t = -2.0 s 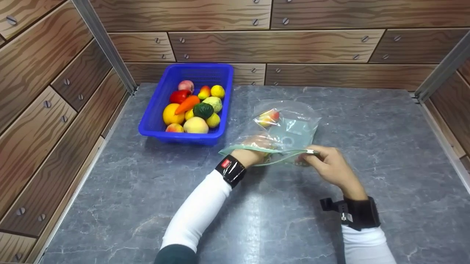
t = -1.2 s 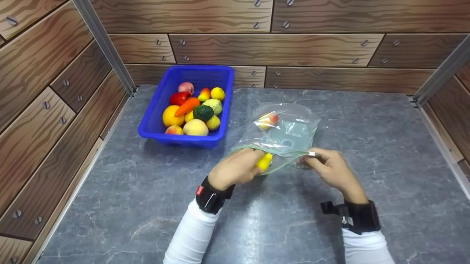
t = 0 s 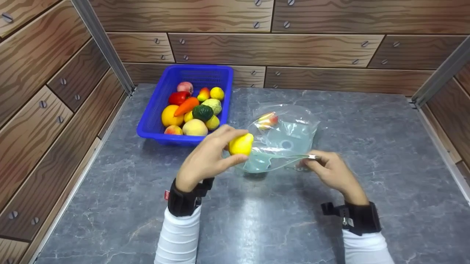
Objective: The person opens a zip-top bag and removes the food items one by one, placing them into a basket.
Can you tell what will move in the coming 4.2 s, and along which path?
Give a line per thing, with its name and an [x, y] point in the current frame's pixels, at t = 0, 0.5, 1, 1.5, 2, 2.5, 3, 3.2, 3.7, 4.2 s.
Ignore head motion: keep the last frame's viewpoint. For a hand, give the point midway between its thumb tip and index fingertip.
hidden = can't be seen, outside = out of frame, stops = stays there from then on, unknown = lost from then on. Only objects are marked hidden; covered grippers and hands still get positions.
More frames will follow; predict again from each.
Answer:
yellow pear: [241, 144] [235, 124] [229, 96] [223, 93] [215, 99] [216, 103] stops
left hand: [255, 149] [249, 127] [242, 98] [231, 96] [225, 101] [223, 105] [236, 112] [245, 119] [265, 147] [271, 178]

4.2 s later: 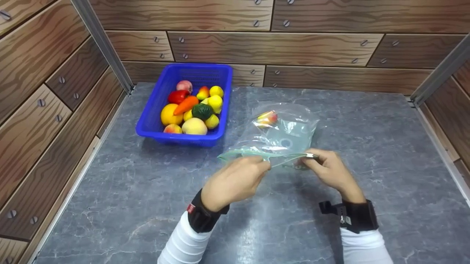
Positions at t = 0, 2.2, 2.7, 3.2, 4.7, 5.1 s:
red and yellow mango: [267, 119] hidden hidden hidden hidden [266, 163]

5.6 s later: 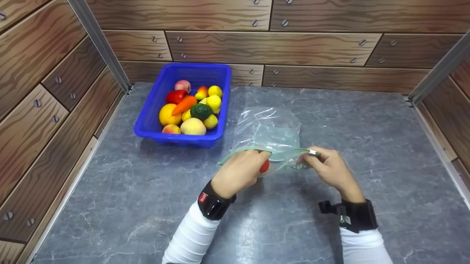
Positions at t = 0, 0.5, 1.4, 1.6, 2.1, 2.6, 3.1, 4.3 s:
red and yellow mango: [263, 166] [259, 164] [254, 155] [250, 148] [223, 114] [206, 110] [206, 119] [209, 126]
left hand: [264, 170] [264, 169] [257, 159] [251, 150] [224, 119] [211, 114] [213, 120] unknown

